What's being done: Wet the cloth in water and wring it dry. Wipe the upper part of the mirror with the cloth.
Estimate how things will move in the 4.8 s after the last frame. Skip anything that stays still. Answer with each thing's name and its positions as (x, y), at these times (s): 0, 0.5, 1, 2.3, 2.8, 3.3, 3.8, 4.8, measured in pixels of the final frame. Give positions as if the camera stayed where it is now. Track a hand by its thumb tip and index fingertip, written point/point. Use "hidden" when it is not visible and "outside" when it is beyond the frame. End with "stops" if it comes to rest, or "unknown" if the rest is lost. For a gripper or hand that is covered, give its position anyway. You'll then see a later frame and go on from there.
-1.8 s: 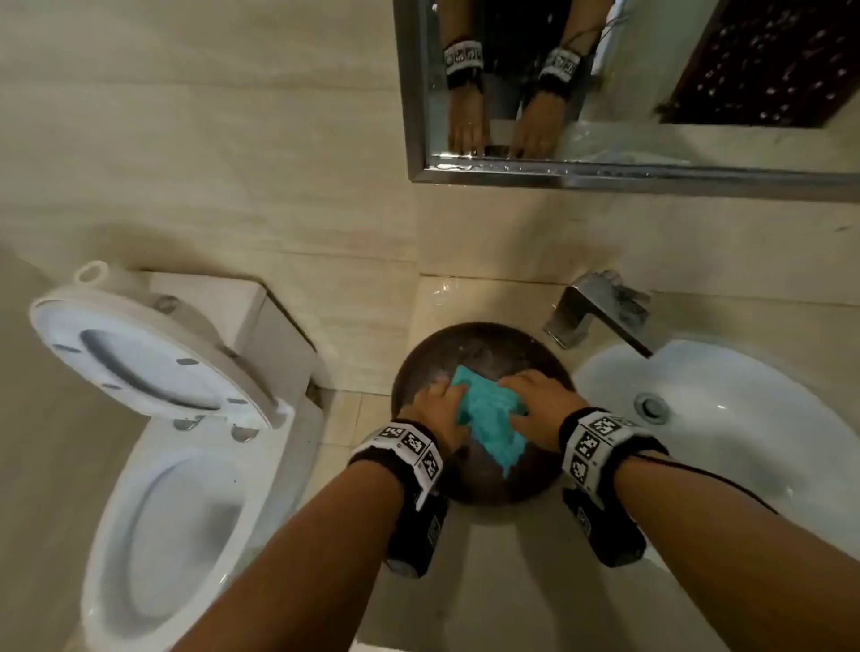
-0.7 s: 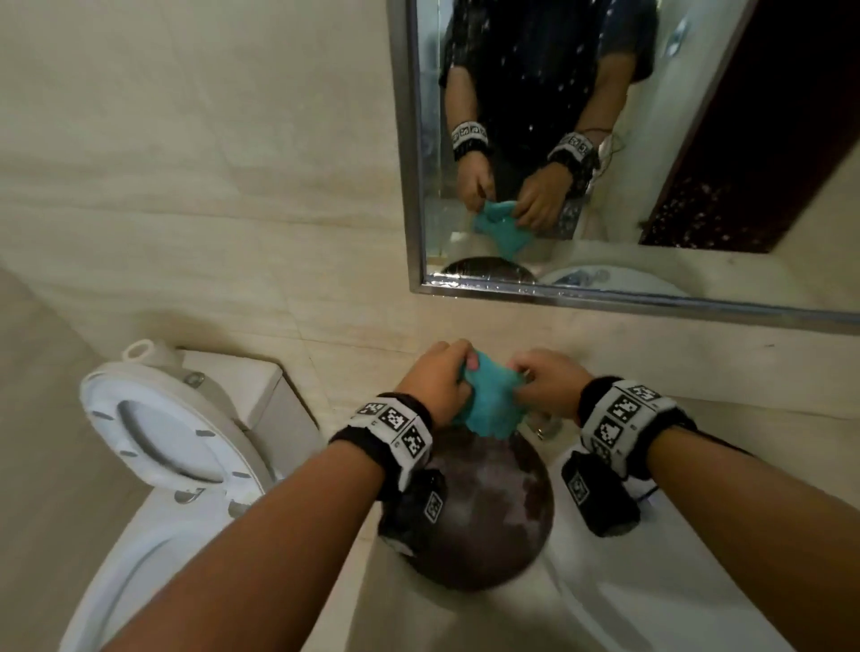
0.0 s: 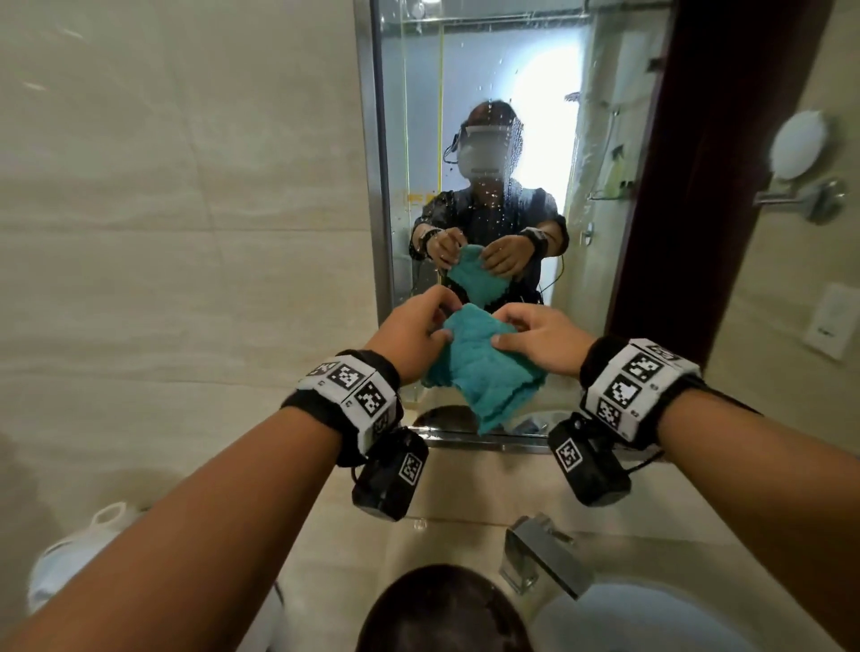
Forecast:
teal cloth: (485, 366) (494, 344) (492, 340) (444, 167) (473, 22) outside outside outside
left hand: (450, 327)/(459, 307) (491, 344)/(478, 304) (473, 311)/(477, 307) (430, 149)/(442, 134) (434, 88)/(433, 30) (445, 50)/outside (445, 83)/outside (444, 84)/outside
right hand: (487, 338)/(484, 336) (503, 317)/(482, 282) (502, 336)/(494, 294) (433, 149)/(439, 140) (483, 34)/outside (470, 22)/outside (458, 13)/outside outside

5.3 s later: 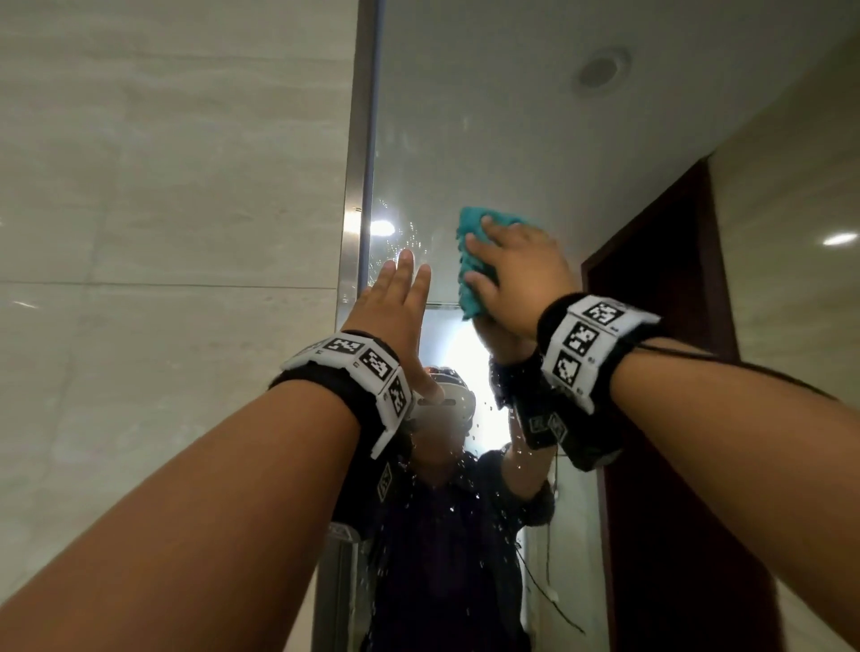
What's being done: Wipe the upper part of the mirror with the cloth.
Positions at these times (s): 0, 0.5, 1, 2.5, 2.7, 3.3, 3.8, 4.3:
teal cloth: (481, 255) (469, 306) (467, 320) (488, 316) (525, 292) (527, 319) (512, 355) (597, 323)
left hand: (441, 391)/(425, 260) (443, 392)/(424, 260) (441, 392)/(425, 261) (440, 396)/(426, 261) (456, 398)/(442, 256) (481, 433)/(470, 292) stops
right hand: (469, 268)/(466, 232) (464, 317)/(451, 289) (477, 348)/(447, 309) (489, 341)/(480, 279) (531, 317)/(515, 263) (537, 343)/(518, 284) (523, 382)/(496, 331) (604, 337)/(594, 301)

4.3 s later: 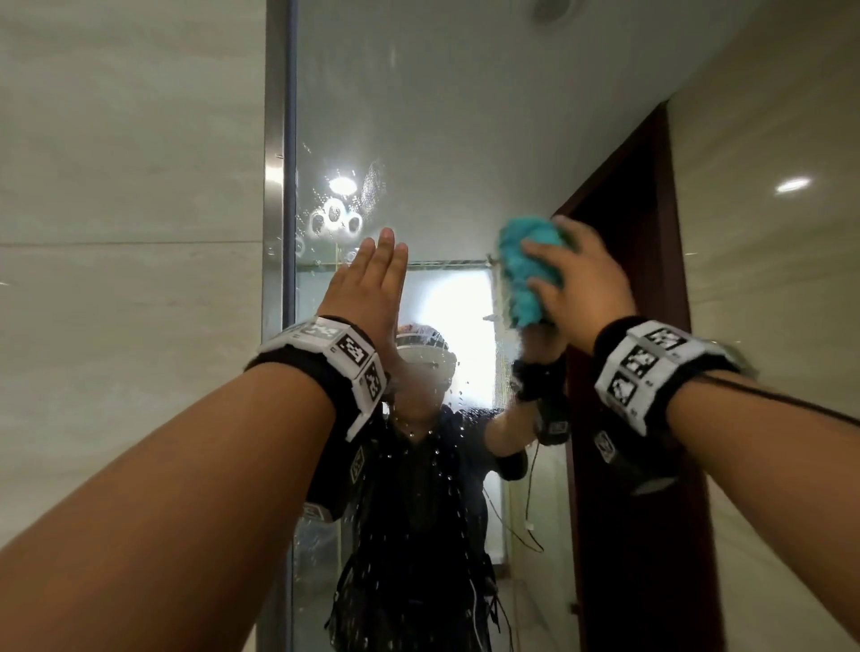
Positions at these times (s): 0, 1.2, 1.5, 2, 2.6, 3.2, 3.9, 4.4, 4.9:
teal cloth: (527, 268) (475, 238) (430, 300) (436, 285) (444, 272) (445, 303) (373, 259) (338, 215) (383, 234)
left hand: (417, 378)/(400, 240) (412, 373)/(400, 239) (411, 368)/(400, 238) (413, 372)/(400, 239) (417, 377)/(400, 238) (442, 338)/(442, 257) (362, 304)/(384, 226) (348, 267)/(357, 195) (383, 275)/(399, 214)
right hand: (532, 281)/(524, 246) (491, 244)/(481, 203) (443, 313)/(422, 281) (449, 305)/(431, 265) (457, 286)/(452, 236) (473, 311)/(454, 266) (458, 275)/(452, 212) (433, 276)/(436, 210) (407, 271)/(428, 194)

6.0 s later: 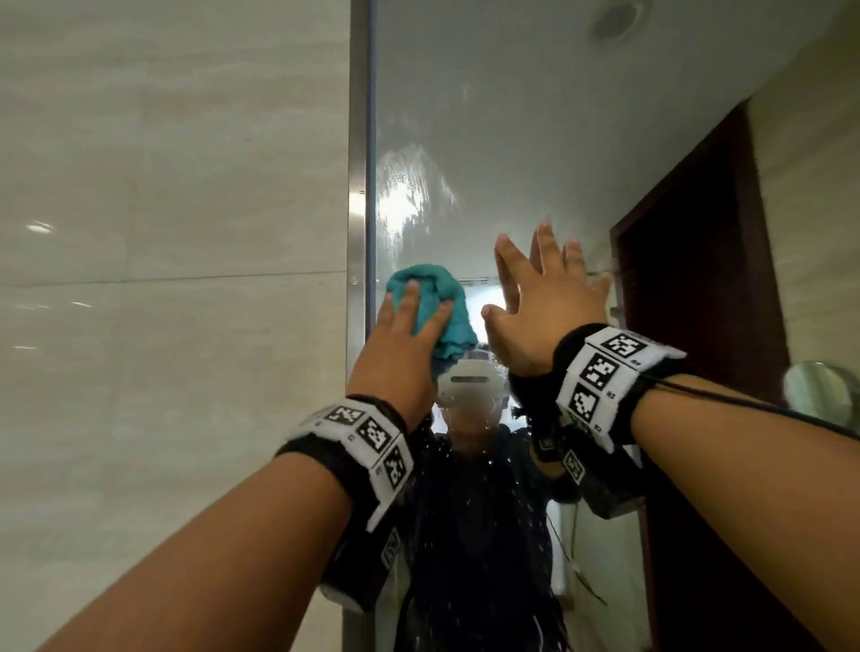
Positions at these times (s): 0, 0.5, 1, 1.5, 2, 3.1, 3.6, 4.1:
teal cloth: (433, 308) (399, 280) (432, 267) (438, 258) (476, 251) (460, 383) (465, 407) (434, 398)
left hand: (436, 354)/(446, 284) (406, 326)/(418, 259) (432, 323)/(451, 249) (446, 273)/(445, 260) (482, 297)/(481, 221) (470, 435)/(468, 353) (470, 461)/(472, 384) (454, 451)/(441, 378)
right hand: (481, 308)/(502, 232) (471, 334)/(492, 255) (472, 334)/(492, 255) (497, 359)/(525, 266) (503, 356)/(524, 266) (481, 393)/(503, 291) (485, 391)/(502, 292) (488, 399)/(502, 292)

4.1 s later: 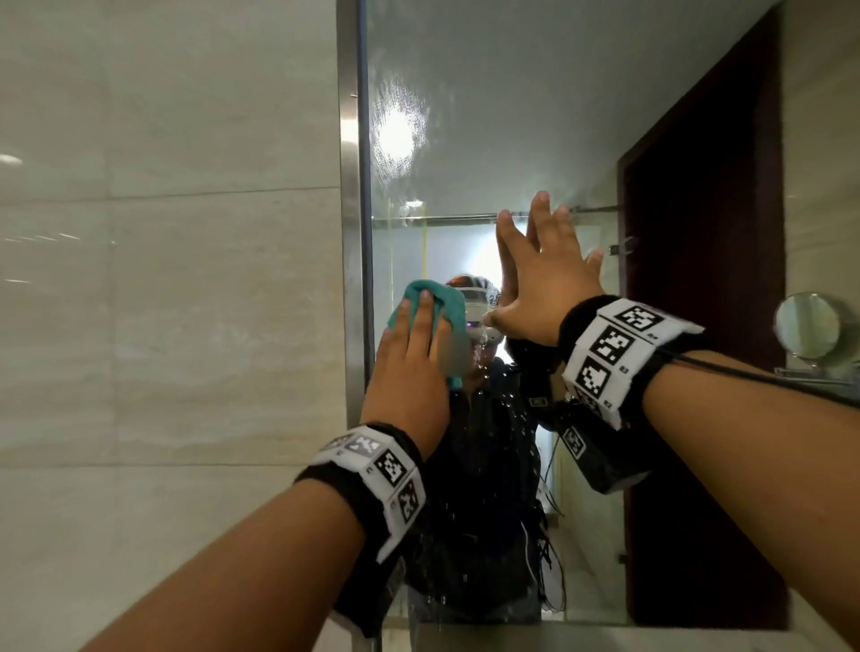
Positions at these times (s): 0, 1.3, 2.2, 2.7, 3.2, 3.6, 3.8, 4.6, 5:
teal cloth: (433, 319) (489, 248) (519, 236) (456, 255) (410, 259) (477, 318) (485, 278) (551, 272) (562, 336)
left hand: (452, 369)/(439, 299) (506, 302)/(498, 225) (526, 292)/(533, 213) (468, 311)/(466, 237) (423, 317)/(414, 237) (480, 373)/(484, 297) (499, 328)/(502, 252) (541, 320)/(568, 246) (551, 378)/(587, 311)
right hand: (486, 319)/(503, 209) (539, 353)/(575, 234) (550, 378)/(577, 240) (529, 370)/(563, 233) (523, 374)/(559, 235) (524, 374)/(562, 236) (526, 373)/(563, 237) (571, 379)/(595, 249) (568, 377)/(593, 249)

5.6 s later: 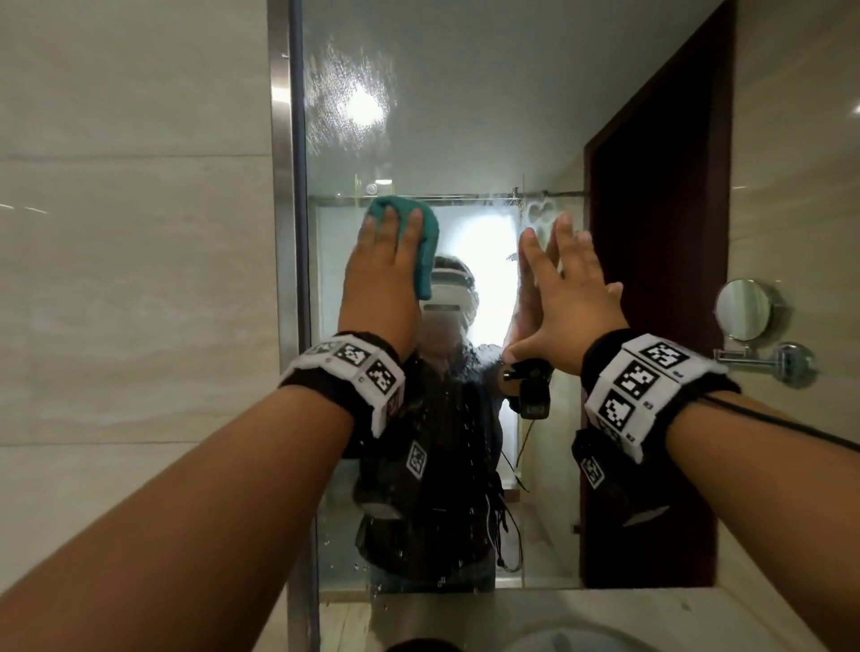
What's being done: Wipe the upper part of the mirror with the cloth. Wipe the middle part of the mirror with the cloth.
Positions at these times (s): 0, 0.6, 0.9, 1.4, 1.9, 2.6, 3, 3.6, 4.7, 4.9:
teal cloth: (407, 237) (480, 344) (444, 288) (415, 339) (374, 328) (436, 368) (461, 356) (474, 354) (444, 463) (429, 464)
left hand: (418, 292)/(416, 208) (460, 385)/(505, 326) (443, 339)/(470, 267) (412, 392)/(427, 314) (383, 385)/(388, 307) (422, 417)/(447, 343) (454, 392)/(476, 326) (463, 406)/(494, 337) (449, 482)/(428, 437) (431, 493)/(419, 409)
right hand: (502, 359)/(529, 230) (506, 356)/(531, 229) (504, 358)/(530, 229) (503, 361)/(528, 230) (454, 387)/(478, 253) (461, 383)/(480, 252) (494, 382)/(538, 250) (493, 380)/(541, 253) (472, 435)/(446, 410) (457, 440)/(446, 409)

